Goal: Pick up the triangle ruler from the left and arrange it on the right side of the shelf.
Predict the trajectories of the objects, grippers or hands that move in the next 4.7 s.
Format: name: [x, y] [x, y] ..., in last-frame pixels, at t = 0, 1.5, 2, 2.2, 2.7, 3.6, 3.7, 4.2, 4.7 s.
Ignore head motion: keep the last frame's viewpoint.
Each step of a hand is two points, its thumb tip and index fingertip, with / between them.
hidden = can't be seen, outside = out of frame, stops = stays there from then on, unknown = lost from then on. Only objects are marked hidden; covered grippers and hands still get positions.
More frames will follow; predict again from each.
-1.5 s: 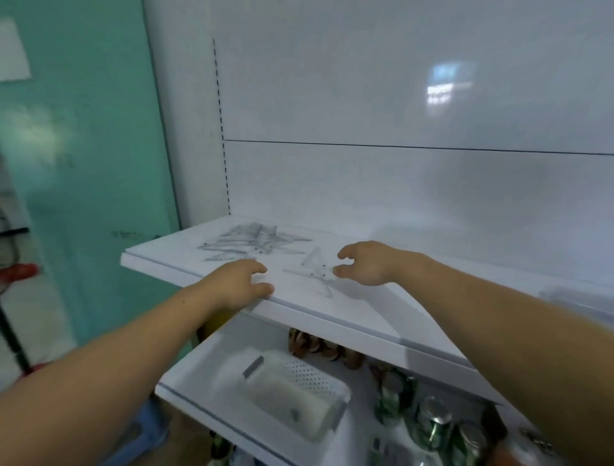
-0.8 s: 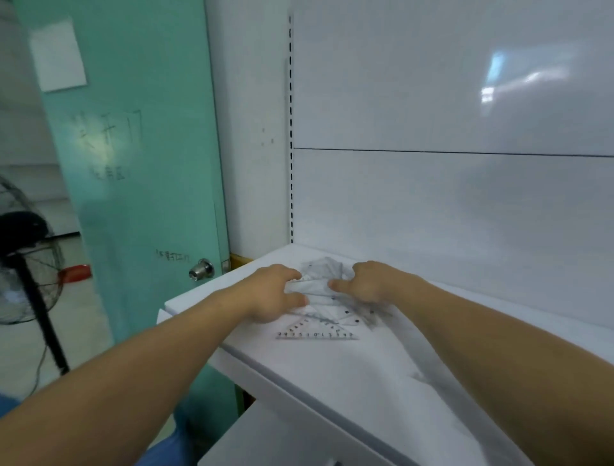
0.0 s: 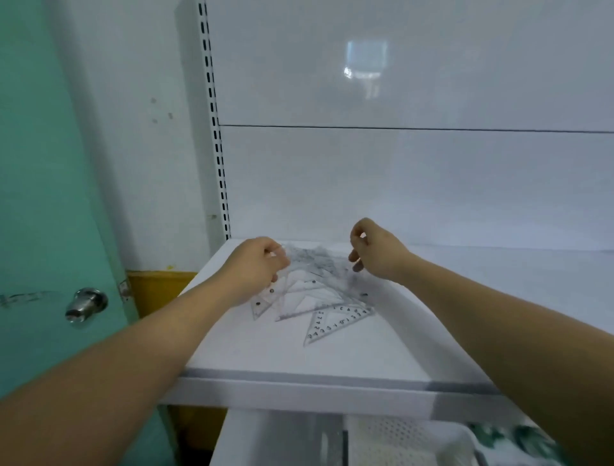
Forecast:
clear plastic triangle ruler: [296, 281] outside outside outside outside outside outside outside outside
clear plastic triangle ruler: [341, 258] outside outside outside outside outside outside hidden hidden
left hand: [286, 253]/[283, 255] outside outside outside outside outside outside outside outside
right hand: [355, 234]/[351, 240] outside outside outside outside outside outside outside outside

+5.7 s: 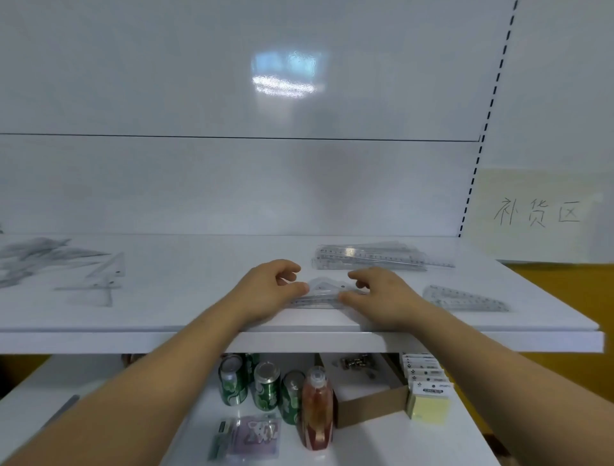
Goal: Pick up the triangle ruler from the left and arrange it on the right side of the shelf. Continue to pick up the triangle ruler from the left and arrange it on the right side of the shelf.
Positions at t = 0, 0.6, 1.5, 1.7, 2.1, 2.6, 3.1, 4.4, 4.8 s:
clear plastic triangle ruler: [324, 291] hidden hidden hidden hidden hidden hidden [275, 308] hidden
clear plastic triangle ruler: hidden hidden hidden [8, 260] outside outside outside [254, 335] [362, 314]
clear plastic triangle ruler: hidden hidden hidden hidden [40, 235] [51, 253] [39, 238] [369, 316] [452, 311]
left hand: [308, 286]/[302, 266] [68, 294]/[71, 277] outside outside outside outside outside [248, 321]/[259, 284] [345, 316]/[341, 284]
right hand: [336, 291]/[347, 270] [133, 261]/[162, 239] [20, 249]/[56, 235] [35, 244]/[58, 239] [48, 235]/[51, 238] [39, 251]/[71, 238] [53, 240]/[56, 243] [375, 329]/[393, 301] [484, 328]/[490, 308]

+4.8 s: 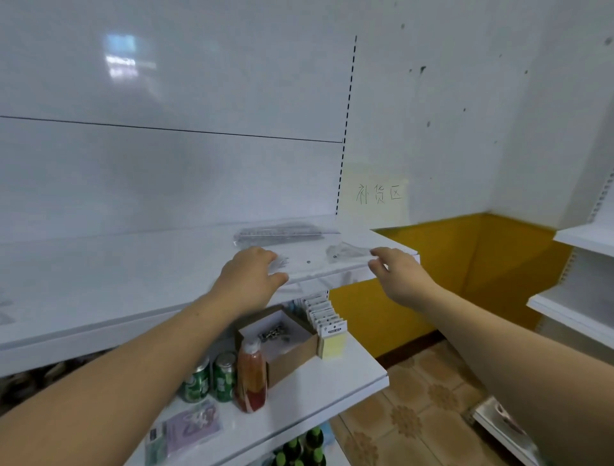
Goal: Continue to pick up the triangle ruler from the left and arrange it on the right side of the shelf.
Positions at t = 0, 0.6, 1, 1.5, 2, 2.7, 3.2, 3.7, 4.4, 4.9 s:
clear plastic triangle ruler: [297, 267] [293, 245] [259, 246] [244, 267] [243, 267] hidden hidden hidden hidden hidden
left hand: [287, 270]/[276, 250] [299, 245]/[286, 232] [277, 251]/[256, 239] [256, 262]/[237, 249] [259, 268]/[237, 247] [31, 331]/[6, 310] outside outside outside outside
right hand: [371, 258]/[371, 248] [360, 244]/[354, 240] [344, 252]/[339, 235] [342, 254]/[334, 240] [342, 254]/[334, 237] [69, 271]/[86, 249] outside outside outside outside

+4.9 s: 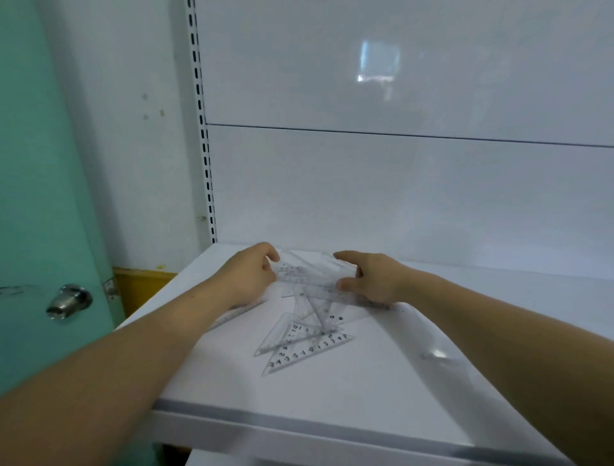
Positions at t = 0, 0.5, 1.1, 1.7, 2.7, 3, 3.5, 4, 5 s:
clear plastic triangle ruler: [297, 265] [339, 250] outside outside outside outside outside outside hidden
clear plastic triangle ruler: [336, 266] [379, 244] outside hidden outside outside hidden hidden hidden
left hand: [271, 270]/[277, 262] [314, 248]/[316, 224] outside/[608, 289] outside outside outside outside outside [454, 420]/[388, 371]
right hand: [336, 280]/[336, 250] [387, 258]/[393, 231] outside unknown

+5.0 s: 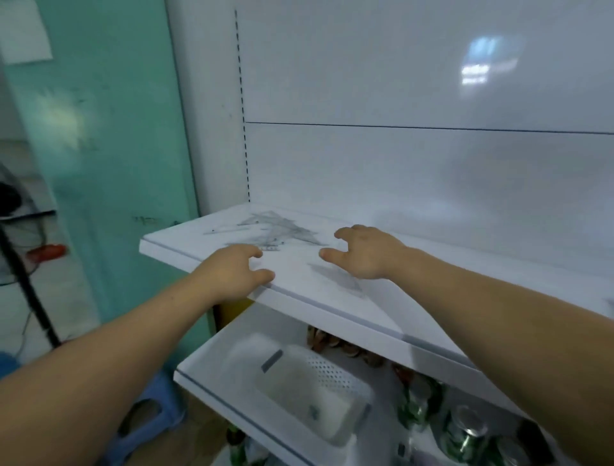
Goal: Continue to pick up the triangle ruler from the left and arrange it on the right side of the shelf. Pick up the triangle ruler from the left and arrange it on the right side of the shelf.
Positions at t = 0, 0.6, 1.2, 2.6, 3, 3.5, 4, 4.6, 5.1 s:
clear triangle ruler with black numbers: hidden [247, 219] [275, 225] [284, 206] [365, 246] [586, 333] [602, 299] outside outside
clear plastic triangle ruler: hidden [279, 229] [276, 218] [288, 221] [413, 269] outside outside outside outside
left hand: [275, 269]/[264, 250] [247, 225]/[241, 214] [267, 227]/[274, 223] [273, 198]/[286, 186] [352, 254]/[368, 219] [587, 358]/[556, 295] [592, 310]/[565, 271] outside outside
right hand: [319, 249]/[334, 230] [284, 227]/[303, 232] [289, 229]/[304, 224] [319, 230]/[333, 209] [446, 291]/[491, 247] outside outside outside outside

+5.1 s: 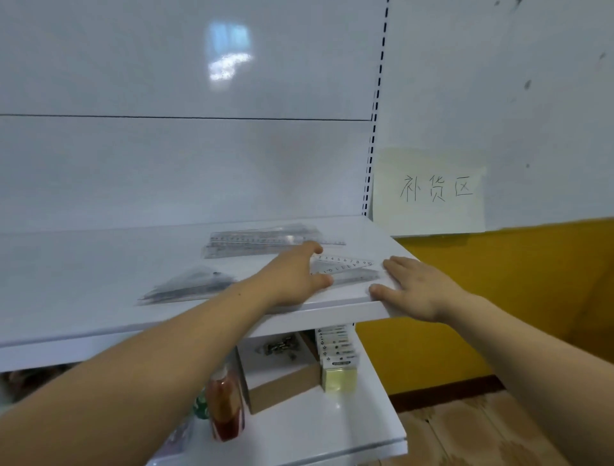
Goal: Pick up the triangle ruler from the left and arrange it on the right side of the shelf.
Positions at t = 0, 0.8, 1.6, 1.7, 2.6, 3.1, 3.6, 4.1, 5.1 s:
clear plastic triangle ruler: hidden hidden hidden hidden outside outside outside outside [76, 362]
clear plastic triangle ruler: hidden hidden hidden hidden outside outside outside outside [168, 408]
left hand: [336, 277]/[324, 247] [312, 263]/[302, 233] outside outside outside outside outside outside [43, 378]/[95, 298]
right hand: [368, 284]/[382, 258] [361, 257]/[376, 229] outside outside outside outside outside outside outside/[230, 404]

